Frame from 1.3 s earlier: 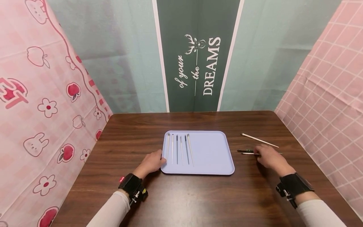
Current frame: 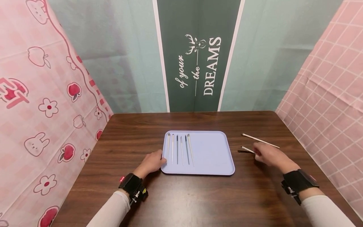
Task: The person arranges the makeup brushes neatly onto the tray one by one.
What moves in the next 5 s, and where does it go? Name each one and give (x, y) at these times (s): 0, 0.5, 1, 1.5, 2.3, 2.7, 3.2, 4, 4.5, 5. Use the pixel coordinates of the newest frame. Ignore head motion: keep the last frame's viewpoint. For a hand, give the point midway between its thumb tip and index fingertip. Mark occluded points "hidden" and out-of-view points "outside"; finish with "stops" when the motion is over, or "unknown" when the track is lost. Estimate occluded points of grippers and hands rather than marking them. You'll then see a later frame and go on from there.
thin white makeup brush: (257, 154) (252, 151) (246, 152) (236, 150) (222, 150) (216, 148) (210, 149) (201, 149) stops
right hand: (262, 157) (255, 151) (249, 149) (240, 149) (227, 147) (222, 147) (215, 148) (206, 148) (203, 148) (202, 148)

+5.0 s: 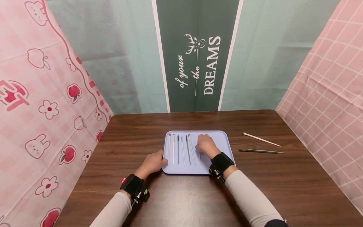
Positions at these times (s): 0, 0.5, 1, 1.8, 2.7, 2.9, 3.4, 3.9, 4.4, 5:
right hand: (203, 148) (203, 149) (203, 148) (209, 145) (218, 148) (222, 148) (230, 148) (238, 148) (246, 151) (253, 152)

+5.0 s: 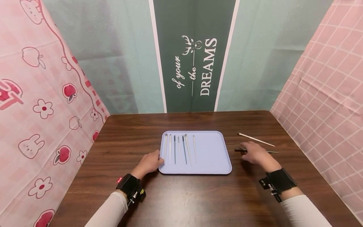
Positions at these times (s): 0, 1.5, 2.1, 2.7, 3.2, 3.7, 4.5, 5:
green makeup brush: (259, 151) (259, 151) (258, 150) (260, 150) (258, 148) (249, 146) (232, 149) (223, 147)
right hand: (248, 152) (259, 153) (260, 154) (261, 153) (260, 148) (249, 146) (233, 144) (226, 144)

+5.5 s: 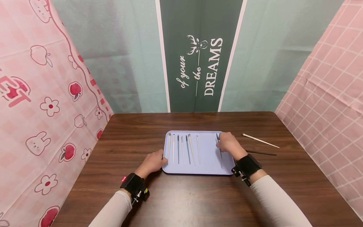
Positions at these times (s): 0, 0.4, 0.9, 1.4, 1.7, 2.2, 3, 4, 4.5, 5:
green makeup brush: (220, 148) (216, 147) (212, 148) (210, 150) stops
right hand: (225, 146) (221, 146) (218, 146) (215, 147) (214, 147) (213, 146) (212, 144) (232, 145) (245, 146) (256, 148)

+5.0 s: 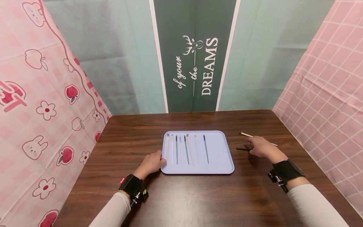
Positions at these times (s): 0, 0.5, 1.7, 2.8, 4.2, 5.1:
black makeup brush: (254, 151) (254, 151) (256, 150) (257, 147) (238, 146) (222, 147)
right hand: (254, 147) (261, 150) (263, 153) (263, 150) (243, 148) (228, 149)

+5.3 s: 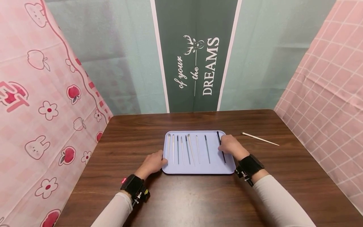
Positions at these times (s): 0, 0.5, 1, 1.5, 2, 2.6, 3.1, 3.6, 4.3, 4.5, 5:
right hand: (227, 149) (224, 150) (222, 150) (221, 149) (221, 150) (223, 145) (231, 145) (240, 145) (252, 143) (255, 142) (260, 141)

